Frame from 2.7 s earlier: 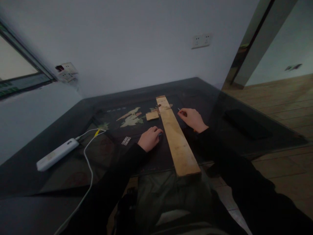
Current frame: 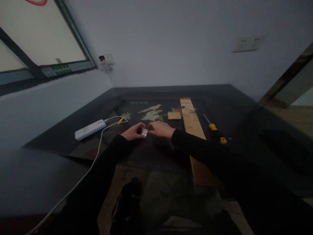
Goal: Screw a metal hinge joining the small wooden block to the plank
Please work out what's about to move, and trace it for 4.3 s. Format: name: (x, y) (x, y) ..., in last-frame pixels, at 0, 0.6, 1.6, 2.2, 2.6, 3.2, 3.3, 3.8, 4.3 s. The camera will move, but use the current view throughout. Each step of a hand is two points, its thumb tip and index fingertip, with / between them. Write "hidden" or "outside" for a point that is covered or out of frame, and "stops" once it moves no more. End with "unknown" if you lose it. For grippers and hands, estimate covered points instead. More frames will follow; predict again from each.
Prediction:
small metal hinge: (144, 132) (157, 118) (192, 121) (192, 120) (193, 120) stops
left hand: (146, 138)/(145, 129) (161, 124)/(159, 118) (193, 121)/(189, 122) (188, 123)/(191, 119) (190, 124)/(194, 119) (191, 118)/(191, 114) (191, 119)/(191, 114) (192, 120)/(192, 117) (193, 119)/(189, 118)
right hand: (149, 133)/(149, 130) (159, 120)/(164, 123) (192, 117)/(194, 124) (190, 121)/(193, 126) (191, 120)/(193, 124) (194, 117)/(196, 122) stops

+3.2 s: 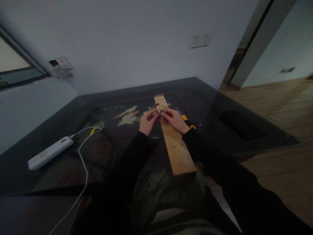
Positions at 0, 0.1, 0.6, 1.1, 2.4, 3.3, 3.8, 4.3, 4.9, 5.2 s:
small metal hinge: (160, 114) (160, 114) (161, 115) (161, 116) (162, 117) (159, 118) (160, 119) (155, 119) stops
left hand: (159, 115)/(159, 111) (159, 116)/(159, 111) (160, 117)/(161, 113) (161, 116)/(158, 115) (159, 120)/(162, 115) (159, 118)/(158, 116) (160, 118)/(159, 118) (155, 120)/(154, 119) (155, 125)/(154, 123) (155, 125)/(153, 123)
right hand: (160, 114)/(164, 118) (160, 114)/(163, 118) (160, 115)/(164, 118) (161, 113)/(163, 117) (161, 118)/(162, 120) (159, 118)/(162, 121) (159, 117)/(162, 120) (158, 124)/(159, 125) (155, 136)/(154, 136) (155, 135)/(154, 136)

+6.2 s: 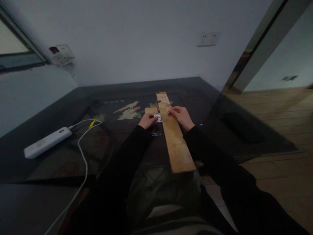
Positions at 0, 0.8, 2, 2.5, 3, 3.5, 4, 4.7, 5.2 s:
small metal hinge: (158, 118) (164, 120) (162, 119) (163, 119) stops
small metal screw: (168, 114) (171, 113) (162, 116) (163, 116) (162, 116) hidden hidden hidden hidden
right hand: (169, 110)/(169, 112) (170, 110)/(170, 114) (162, 113)/(164, 115) stops

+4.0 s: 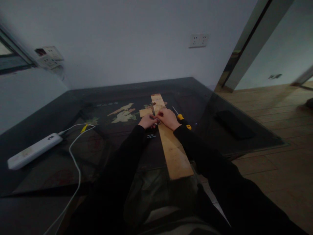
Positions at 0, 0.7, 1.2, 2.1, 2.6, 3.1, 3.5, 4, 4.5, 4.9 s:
yellow and black screwdriver: (181, 118) (181, 118) (181, 118) (181, 118) (181, 118) (181, 118) (182, 115) (184, 102) (185, 103) (184, 108)
right hand: (156, 116)/(158, 117) (156, 116)/(158, 117) (155, 115)/(158, 117) (156, 116)/(159, 117) (170, 113)/(171, 112) (179, 124)/(180, 113) (182, 119)/(181, 110) (186, 107)/(192, 101) (190, 104)/(195, 100) (193, 102)/(196, 100)

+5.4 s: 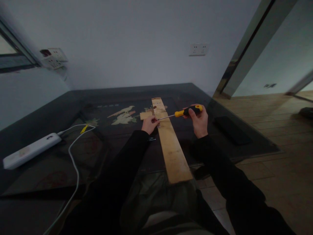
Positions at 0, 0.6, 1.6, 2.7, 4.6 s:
yellow and black screwdriver: (182, 113) (162, 104) (159, 99) (158, 102) (167, 100)
right hand: (189, 109)/(192, 107) (158, 99)/(159, 88) (153, 95)/(154, 90) (154, 95)/(153, 91) (163, 90)/(164, 87)

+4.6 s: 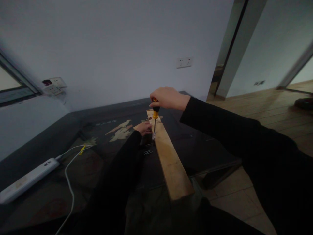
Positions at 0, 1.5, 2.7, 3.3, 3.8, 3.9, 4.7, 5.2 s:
right hand: (151, 106)/(153, 102) (150, 105)/(153, 102) (150, 106)/(149, 104) (152, 105)/(152, 105) (153, 105)/(152, 104) (152, 103)/(153, 103) (147, 98)/(155, 98) (147, 98)/(154, 98)

